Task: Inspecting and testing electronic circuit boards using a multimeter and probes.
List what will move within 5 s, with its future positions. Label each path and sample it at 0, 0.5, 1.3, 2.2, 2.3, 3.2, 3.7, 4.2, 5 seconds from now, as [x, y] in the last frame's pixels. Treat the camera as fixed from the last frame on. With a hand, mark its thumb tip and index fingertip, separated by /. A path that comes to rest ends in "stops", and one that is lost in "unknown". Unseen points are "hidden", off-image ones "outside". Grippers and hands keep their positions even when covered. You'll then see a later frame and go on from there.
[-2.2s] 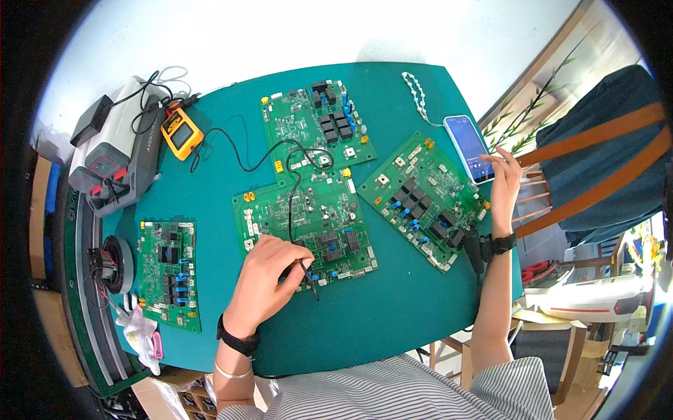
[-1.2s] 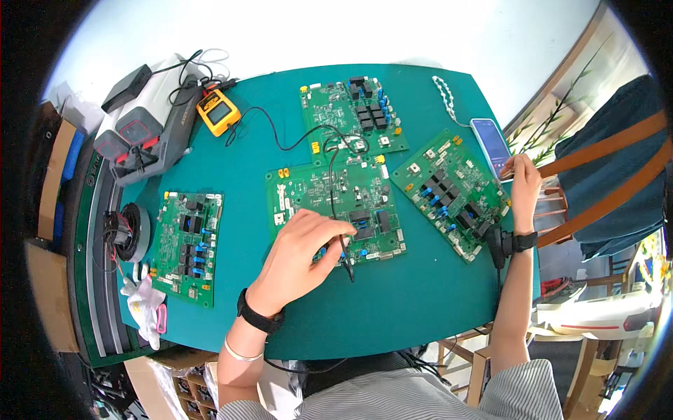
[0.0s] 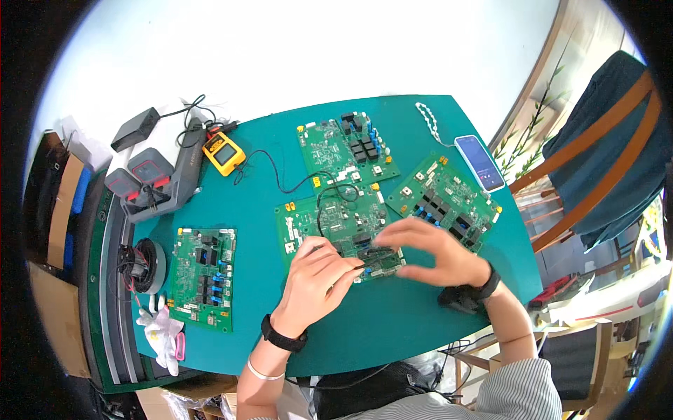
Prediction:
black test probe with cable: [376, 261] [474, 197] [491, 162] [495, 161] [495, 161] [497, 164] [488, 156] [424, 214] [398, 271]
left hand: [359, 269]/[356, 265] [345, 261]/[354, 254] [342, 258]/[351, 252] [325, 262]/[319, 233] [324, 264]/[318, 234] [330, 290]/[335, 258] [333, 289]/[340, 256] [341, 290]/[347, 254] [313, 261]/[322, 251]
right hand: [398, 273]/[378, 241] [476, 180]/[458, 208] [494, 141]/[486, 156] [495, 137]/[492, 153] [496, 137]/[492, 154] [497, 136]/[493, 155] [489, 127]/[482, 149] [441, 183]/[435, 201] [399, 279]/[396, 267]

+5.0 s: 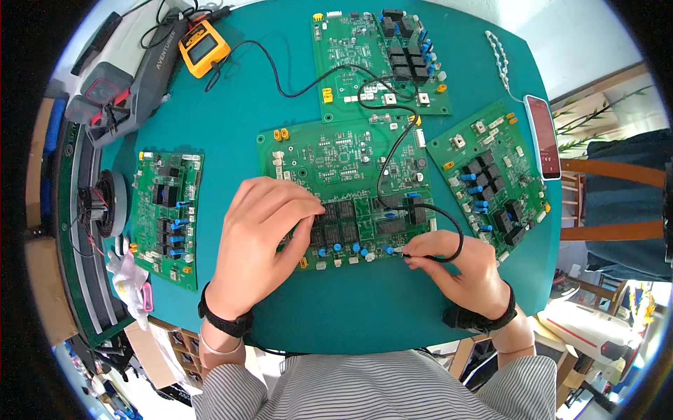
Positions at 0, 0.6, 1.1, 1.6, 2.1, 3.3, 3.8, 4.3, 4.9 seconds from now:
black test probe with cable: [412, 256] [417, 254] [417, 256] [545, 192] [572, 192] [453, 229] [451, 226] [440, 228] [444, 213]
left hand: [300, 220]/[313, 210] [288, 202]/[294, 196] [287, 203]/[300, 197] [288, 203]/[298, 197] [294, 207]/[302, 200] [291, 206]/[301, 201] [248, 191]/[255, 182] [307, 209]/[322, 203] [361, 175]/[363, 173]
right hand: [411, 266]/[412, 251] [417, 263]/[421, 252] [419, 261]/[425, 252] [557, 185]/[552, 186] [573, 170]/[567, 171] [453, 229]/[462, 226] [452, 227]/[461, 223] [439, 233]/[442, 228] [447, 220]/[443, 214]

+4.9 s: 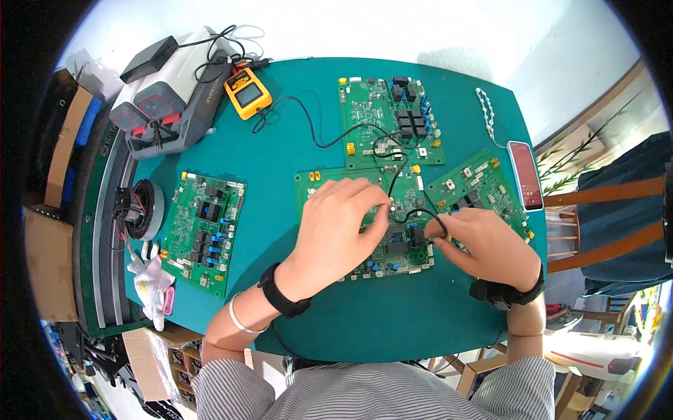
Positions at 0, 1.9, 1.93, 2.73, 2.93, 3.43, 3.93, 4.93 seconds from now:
black test probe with cable: [437, 237] [473, 220] [468, 225] [448, 243] [456, 237] [441, 252] [439, 253] [422, 271]
left hand: [375, 207]/[377, 206] [364, 222]/[360, 224] [364, 222]/[360, 224] [367, 251]/[371, 230] [367, 251]/[371, 230] [366, 271]/[377, 234] [370, 286]/[379, 227] [367, 278]/[377, 226]
right hand: [440, 242]/[437, 238] [472, 221]/[481, 215] [472, 224]/[480, 217] [449, 246]/[461, 240] [460, 239]/[472, 232] [445, 258]/[448, 248] [441, 258]/[454, 252] [421, 275]/[437, 273]

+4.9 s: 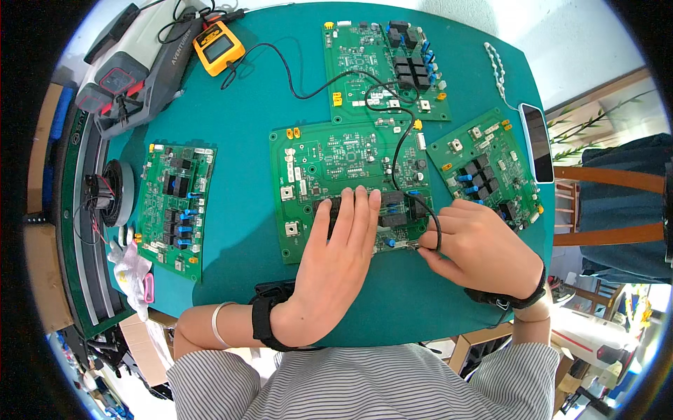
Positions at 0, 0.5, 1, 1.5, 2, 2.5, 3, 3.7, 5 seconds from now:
black test probe with cable: [423, 248] [430, 249] [417, 260] [414, 249] stops
right hand: [422, 253]/[440, 251] [428, 255]/[445, 250] [418, 270]/[425, 258] [412, 260]/[427, 251] [416, 256]/[423, 246] [416, 261]/[421, 250] [422, 252]/[440, 254] [416, 251]/[433, 254] [416, 254]/[426, 251]

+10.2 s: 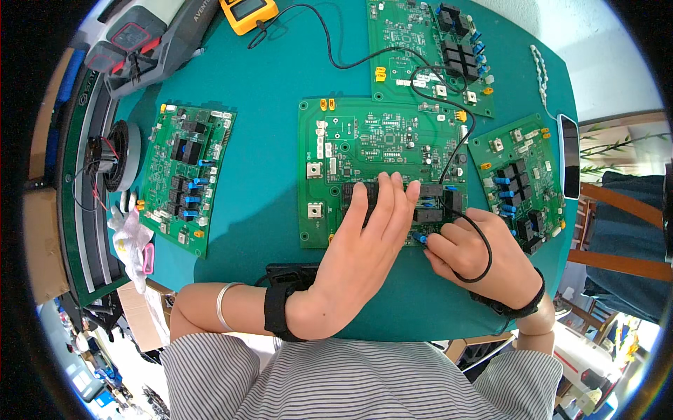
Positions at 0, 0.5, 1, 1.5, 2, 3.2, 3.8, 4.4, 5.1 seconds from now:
black test probe with cable: [434, 255] [446, 255] [444, 254] [448, 246] [446, 254] [446, 250] [446, 245] [448, 252] [445, 252]
right hand: [434, 252]/[447, 251] [446, 254]/[458, 255] [443, 253]/[456, 252] [440, 251]/[464, 247] [436, 253]/[460, 250] [440, 252]/[462, 250] [437, 249]/[459, 246] [443, 251]/[461, 250] [437, 252]/[454, 249]

